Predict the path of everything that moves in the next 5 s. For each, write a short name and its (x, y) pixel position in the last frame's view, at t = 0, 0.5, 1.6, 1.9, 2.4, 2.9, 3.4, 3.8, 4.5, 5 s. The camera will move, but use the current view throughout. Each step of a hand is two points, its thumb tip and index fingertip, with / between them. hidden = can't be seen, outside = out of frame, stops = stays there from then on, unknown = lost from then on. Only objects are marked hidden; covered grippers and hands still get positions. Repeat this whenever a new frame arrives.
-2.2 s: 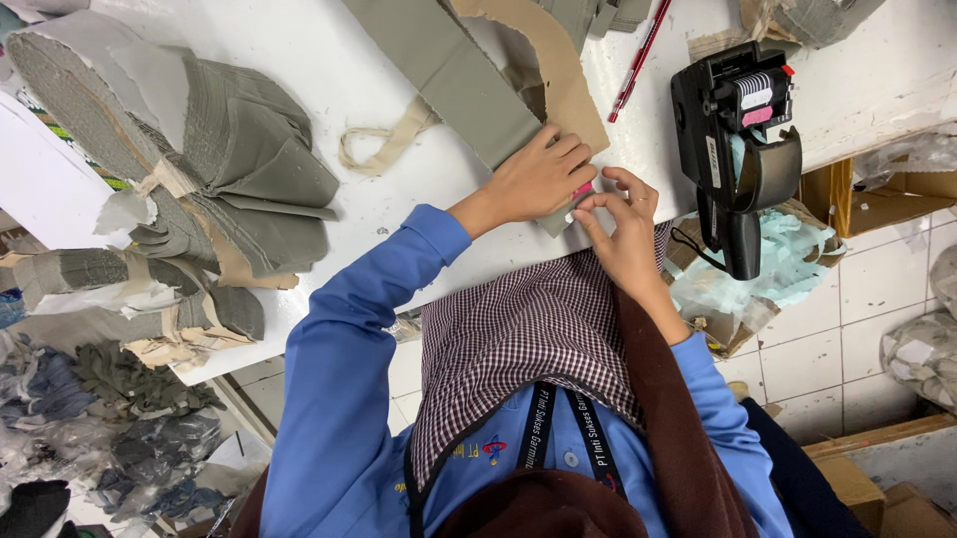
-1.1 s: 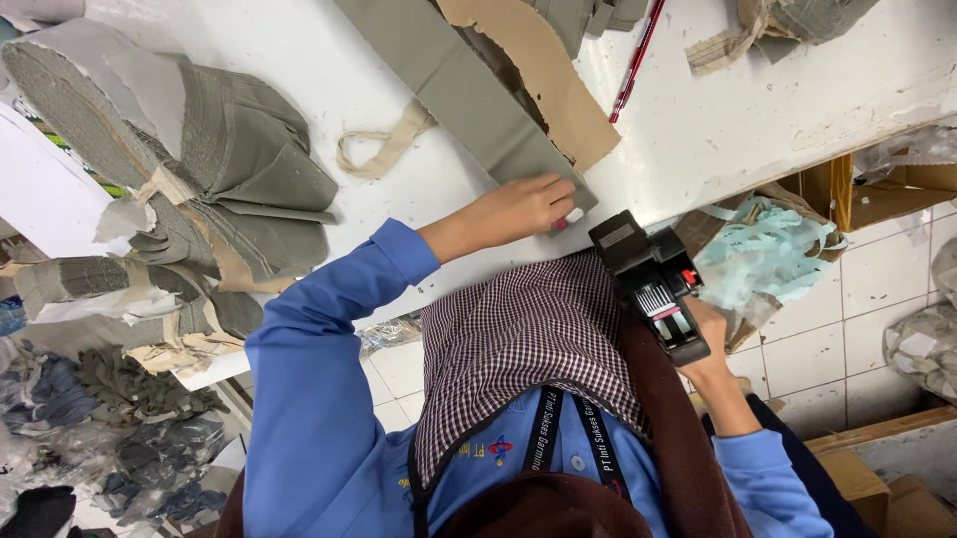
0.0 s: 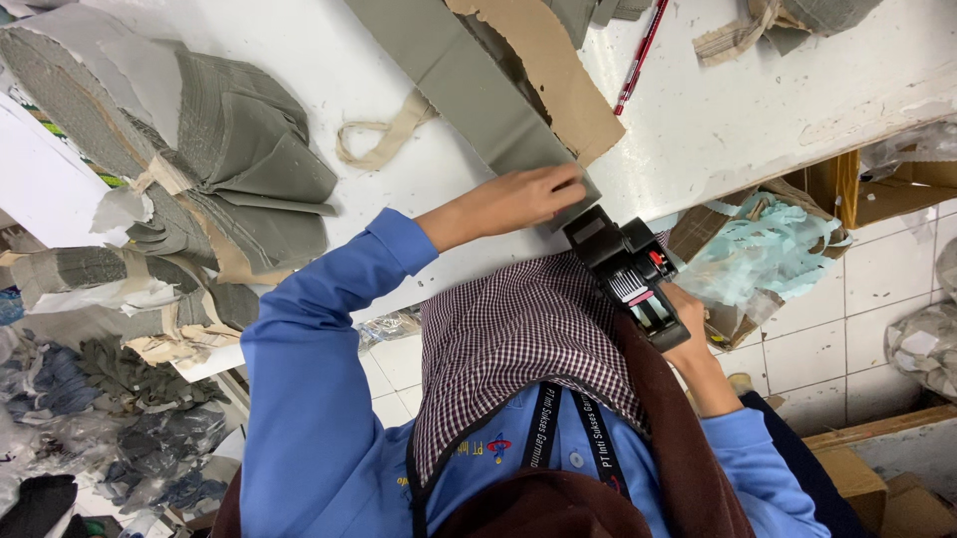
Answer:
black handheld label gun: (628, 278) (627, 273) (621, 266) (623, 269) (626, 269) (628, 270) (614, 261) (622, 266) (621, 261) (628, 268)
left hand: (556, 204)/(574, 199) (555, 203)/(568, 205) (576, 196)/(584, 169) (548, 203)/(570, 196) (543, 191)/(565, 191) (559, 198)/(578, 168) (553, 197)/(573, 176) (543, 178)/(543, 195) (551, 189)/(569, 168) (547, 183)/(561, 184)

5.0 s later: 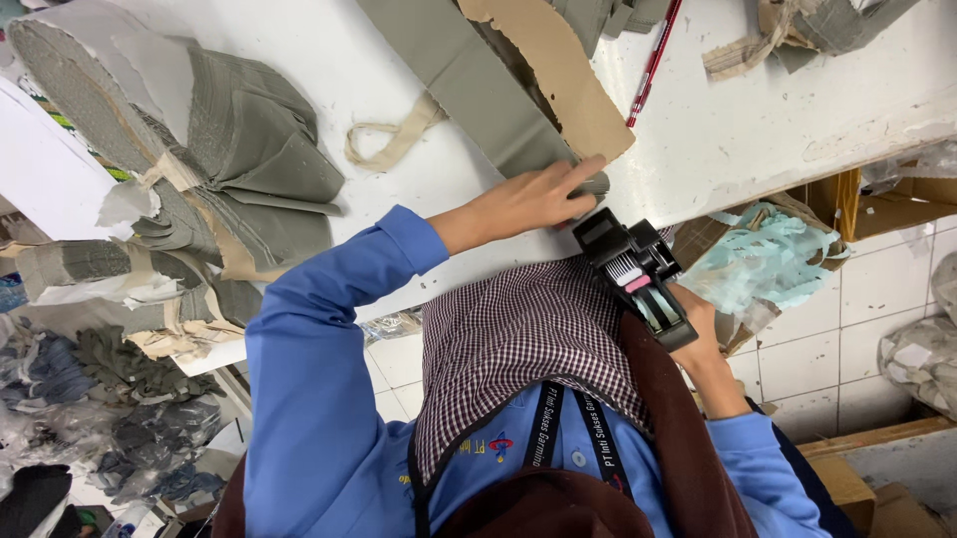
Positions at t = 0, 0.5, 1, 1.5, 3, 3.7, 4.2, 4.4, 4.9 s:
black handheld label gun: (634, 276) (624, 266) (648, 278) (645, 265) (757, 154) (757, 154) (759, 153) (761, 147) (634, 275)
left hand: (561, 192)/(575, 194) (600, 194)/(605, 149) (563, 203)/(570, 202) (556, 213)/(595, 175) (555, 217)/(565, 214) (545, 209)/(560, 202) (548, 203)/(555, 205) (520, 197)/(588, 203) (553, 210)/(568, 199)
right hand: (635, 301)/(644, 294) (639, 297)/(643, 292) (658, 311)/(666, 298) (657, 317)/(665, 296) (580, 207)/(590, 205) (879, 468)/(876, 422) (710, 230)/(721, 221) (710, 199)/(719, 190) (640, 310)/(657, 311)

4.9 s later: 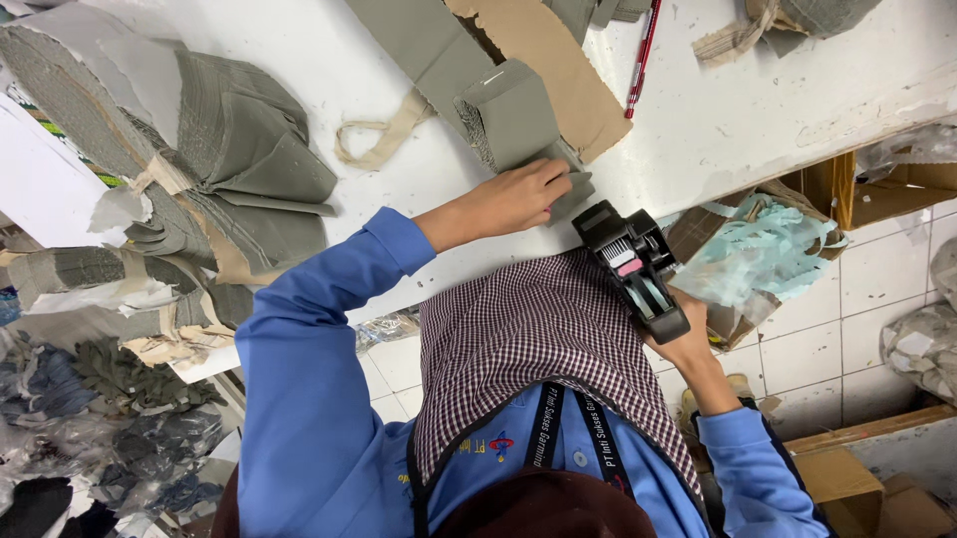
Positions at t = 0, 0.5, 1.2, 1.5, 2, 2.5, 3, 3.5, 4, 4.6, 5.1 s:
black handheld label gun: (631, 267) (628, 266) (616, 260) (617, 255) (621, 262) (625, 265) (623, 260) (623, 263) (621, 257) (621, 255) (614, 248)
left hand: (547, 204)/(562, 192) (551, 199)/(574, 188) (546, 192)/(584, 187) (544, 196)/(584, 187) (544, 185)/(583, 180) (543, 179)/(570, 183) (540, 174)/(572, 183) (550, 173)/(564, 186) (548, 186)/(559, 191) stops
right hand: (638, 302)/(655, 303) (633, 302)/(647, 301) (623, 293)/(639, 297) (626, 294)/(638, 293) (634, 297)/(641, 304) (637, 302)/(647, 303) (638, 298)/(649, 303) (640, 300)/(645, 303) (641, 301)/(647, 295) (643, 298)/(649, 298) (630, 294)/(641, 292)

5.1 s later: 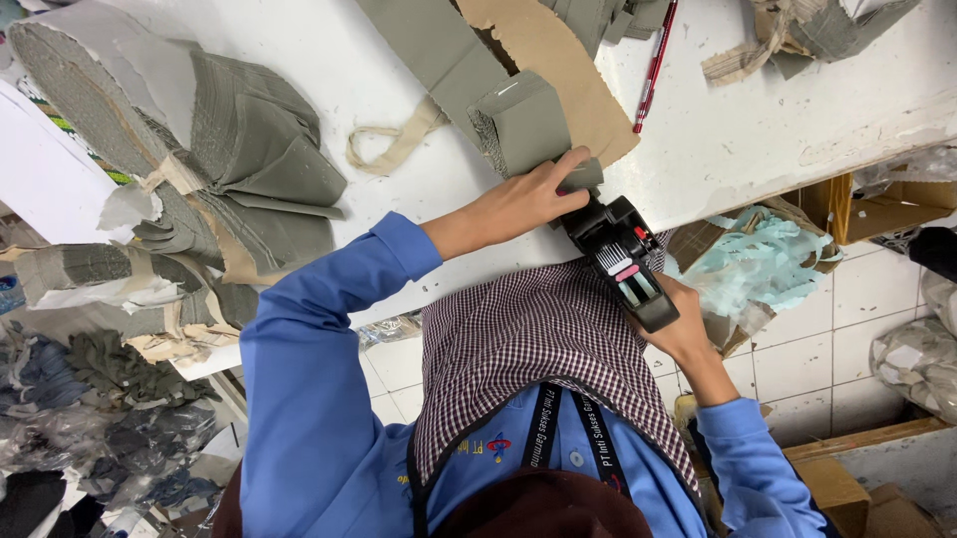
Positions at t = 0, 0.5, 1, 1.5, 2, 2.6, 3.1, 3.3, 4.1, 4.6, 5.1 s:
black handheld label gun: (619, 259) (629, 263) (675, 253) (657, 263) (760, 154) (766, 142) (766, 142) (766, 142) (652, 277) (626, 267) (645, 273)
left hand: (563, 191)/(570, 197) (515, 138)/(540, 104) (505, 122)/(469, 26) (554, 214)/(569, 201) (560, 145)/(564, 143) (563, 148)/(565, 137) (548, 205)/(563, 197) (542, 215)/(563, 198) (552, 201)/(595, 189) (547, 210)/(564, 198) (552, 203)/(566, 194)
right hand: (634, 304)/(644, 302) (646, 307)/(656, 306) (663, 303)/(683, 312) (653, 301)/(670, 302) (717, 208)/(727, 203) (595, 201)/(594, 201) (570, 208)/(589, 200) (691, 184)/(700, 185) (664, 307)/(680, 300) (648, 314)/(644, 296) (649, 314)/(661, 301)

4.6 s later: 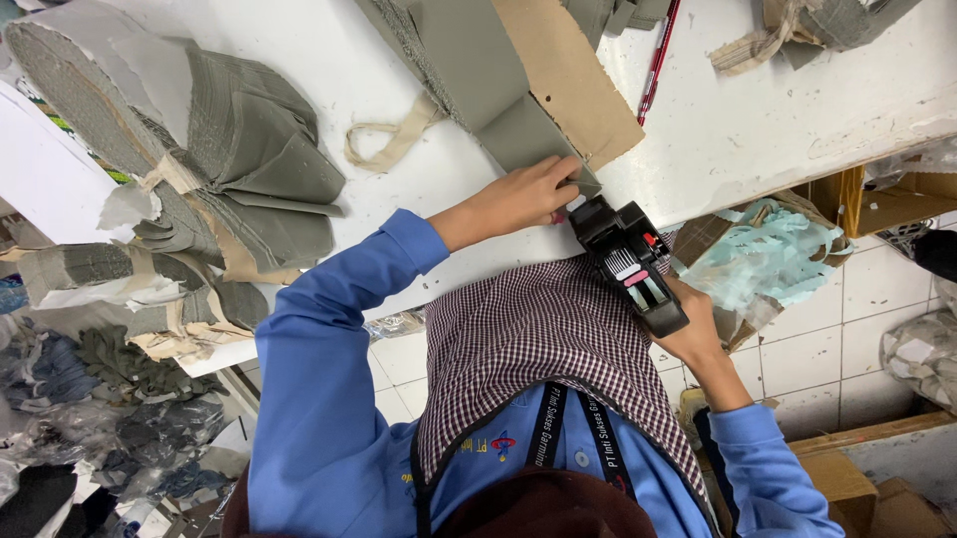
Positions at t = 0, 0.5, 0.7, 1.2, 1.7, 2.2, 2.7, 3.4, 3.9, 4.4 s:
black handheld label gun: (630, 263) (649, 270) (625, 259) (622, 253) (631, 265) (632, 267) (627, 258) (624, 251) (633, 265) (629, 257)
left hand: (549, 207)/(566, 194) (554, 199)/(568, 190) (555, 196)/(573, 189) (547, 203)/(571, 193) (550, 189)/(583, 184) (552, 182)/(583, 181) (549, 184)/(586, 182) (551, 191)/(586, 173) (548, 186)/(579, 181) (540, 196)/(569, 187)
right hand: (652, 311)/(648, 293) (653, 312)/(666, 299) (636, 301)/(644, 288) (634, 303)/(646, 287) (636, 304)/(650, 299) (639, 312)/(655, 302) (637, 301)/(651, 293) (635, 297)/(649, 289) (644, 311)/(656, 302) (640, 309)/(657, 299)

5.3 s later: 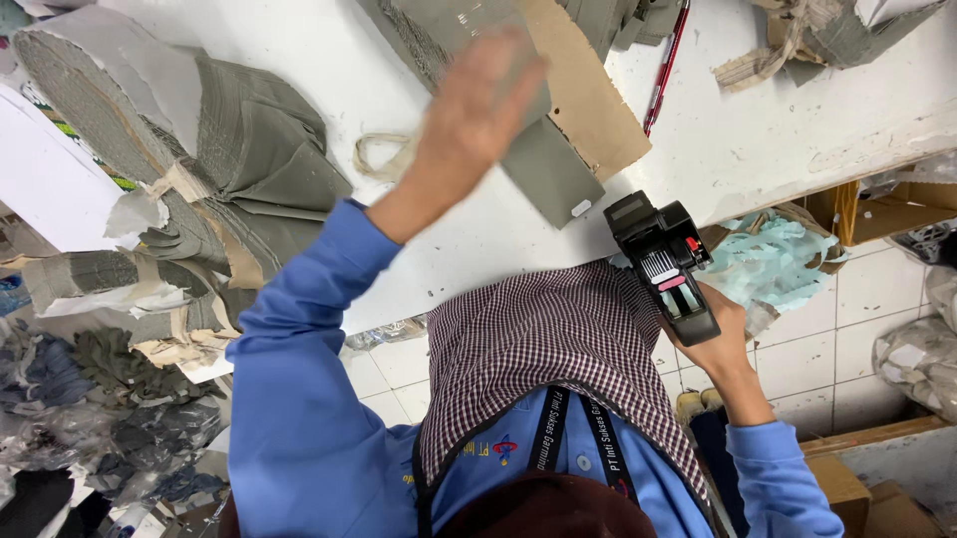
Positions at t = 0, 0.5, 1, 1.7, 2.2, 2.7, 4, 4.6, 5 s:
black handheld label gun: (662, 265) (629, 260) (631, 257) (632, 255) (636, 260) (630, 255) (761, 151) stops
stack of olive fabric strips: (490, 96) (490, 91) (490, 92) (491, 93) (488, 94) (482, 92) (491, 74) (485, 88) (494, 94)
left hand: (521, 87)/(540, 59) (558, 194)/(585, 181) (553, 191)/(587, 187) (556, 197)/(586, 191) (559, 193)/(569, 183) (537, 183)/(577, 195) (483, 98)/(498, 84) (502, 122)/(495, 114) (549, 188)/(560, 170)
right hand: (657, 307)/(673, 296) (636, 307)/(650, 294) (642, 306)/(658, 300) (639, 307)/(658, 299) (643, 300)/(658, 301) (638, 294)/(663, 276) (765, 288)/(830, 261) (824, 354)/(829, 353) (835, 334)/(846, 336)

